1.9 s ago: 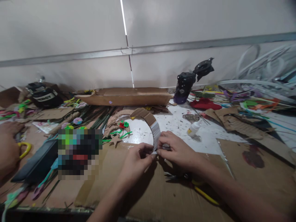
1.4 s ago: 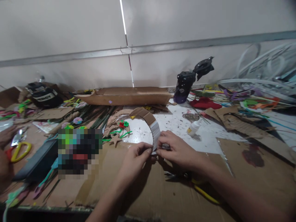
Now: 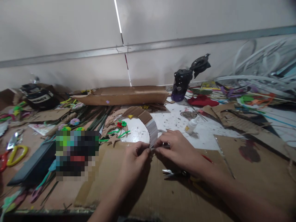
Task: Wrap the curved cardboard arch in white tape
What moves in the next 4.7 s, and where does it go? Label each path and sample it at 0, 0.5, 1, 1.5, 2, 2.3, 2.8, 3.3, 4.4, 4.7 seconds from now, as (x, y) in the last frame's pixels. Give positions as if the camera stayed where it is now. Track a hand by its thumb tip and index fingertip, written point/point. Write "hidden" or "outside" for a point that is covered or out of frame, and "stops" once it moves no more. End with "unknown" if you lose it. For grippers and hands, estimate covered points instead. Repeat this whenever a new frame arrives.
right hand: (158, 148)/(155, 150) (161, 145)/(159, 146) (164, 144)/(160, 144) (164, 143)/(160, 144) (164, 143)/(160, 144) (162, 143)/(161, 143) (157, 145)/(156, 138) (157, 146)/(157, 147) (156, 147)/(151, 147) (156, 147)/(152, 148)

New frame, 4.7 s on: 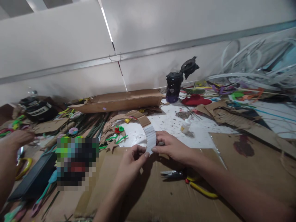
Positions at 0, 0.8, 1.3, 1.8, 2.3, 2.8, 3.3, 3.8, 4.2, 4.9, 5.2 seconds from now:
curved cardboard arch partly wrapped in white tape: (146, 125) (151, 122) (151, 123) (149, 125) (144, 128) (138, 128) (133, 131) (127, 139) (133, 141) (136, 139) (137, 140)
thin roll of white tape: (160, 142) (161, 143) (161, 143) (161, 144) (161, 143) (159, 144) (156, 136) stops
scissors with yellow and red handles: (183, 176) (183, 176) (183, 176) (183, 176) (183, 176) (183, 176) (183, 176) (184, 176) (186, 166) (178, 163) (176, 162)
left hand: (151, 153)/(147, 156) (145, 147)/(148, 155) (150, 154)/(148, 159) (152, 153)/(149, 157) (152, 153)/(150, 156) (150, 152)/(145, 154) (147, 149)/(140, 148) (149, 149)/(141, 148) (154, 149)/(144, 149) (160, 145)/(151, 150) (161, 147)/(153, 150)
right hand: (153, 150)/(149, 151) (153, 151)/(148, 145) (154, 151)/(149, 149) (153, 152)/(148, 150) (154, 149)/(152, 150) (159, 153)/(152, 150) (174, 158)/(169, 159) (195, 181)/(185, 178) (191, 172)/(181, 161) (182, 177)/(173, 164) (178, 172)/(171, 162)

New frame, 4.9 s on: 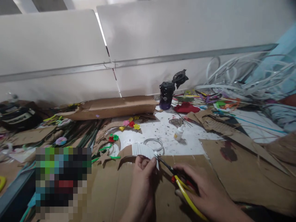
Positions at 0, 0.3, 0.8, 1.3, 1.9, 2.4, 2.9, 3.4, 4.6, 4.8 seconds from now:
curved cardboard arch partly wrapped in white tape: (133, 150) (133, 151) (134, 152) (134, 152) (125, 147) (134, 144) (146, 147) (136, 143) (142, 151) (142, 150)
scissors with yellow and red handles: (174, 173) (172, 173) (171, 172) (173, 173) (176, 180) (180, 179) stops
left hand: (157, 156)/(147, 161) (158, 158)/(149, 161) (159, 158)/(151, 159) (160, 158)/(149, 163) (149, 159)/(140, 158) (152, 173)/(146, 173) (144, 172)/(148, 166) (136, 146)/(134, 148) (142, 158)/(143, 155) (142, 160)/(143, 156)
right hand: (178, 188)/(170, 174) (175, 183)/(167, 172) (175, 182)/(167, 173) (173, 181)/(166, 173) (179, 191)/(172, 181) (181, 174)/(172, 166) (149, 156)/(154, 158) (155, 150)/(152, 151) (146, 151)/(147, 155) (145, 149)/(147, 154)

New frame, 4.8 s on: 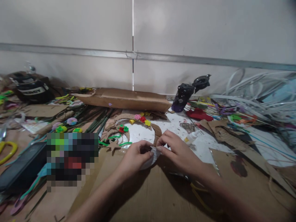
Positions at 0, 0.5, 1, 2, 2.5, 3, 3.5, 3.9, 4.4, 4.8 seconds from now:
left hand: (155, 154)/(155, 151) (156, 155)/(155, 149) (157, 154)/(156, 150) (155, 146)/(152, 149) (153, 145)/(150, 148) stops

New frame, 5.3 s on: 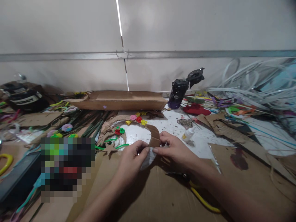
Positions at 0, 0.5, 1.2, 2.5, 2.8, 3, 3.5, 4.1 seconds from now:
curved cardboard arch partly wrapped in white tape: (153, 147) (153, 146) (166, 132) (151, 133) (154, 134) (155, 136) (161, 145) (165, 150)
thin roll of white tape: (164, 145) (166, 145) (169, 148) (156, 147) (158, 148) (157, 150) (163, 164) (165, 169)
scissors with yellow and red handles: (186, 177) (186, 177) (186, 177) (186, 177) (187, 178) (189, 174) (206, 153) (187, 162)
left hand: (149, 148)/(149, 153) (148, 143)/(151, 147) (167, 140)/(161, 134) (151, 131)/(148, 128) (155, 131)/(151, 129) (156, 133)/(151, 129) (162, 144)/(161, 135) (166, 148)/(165, 139)
right hand: (153, 149)/(158, 153) (156, 147)/(158, 150) (170, 134)/(169, 130) (216, 199)/(189, 183) (214, 191)/(187, 171) (209, 192)/(187, 171) (209, 167)/(197, 151) (192, 171)/(178, 156)

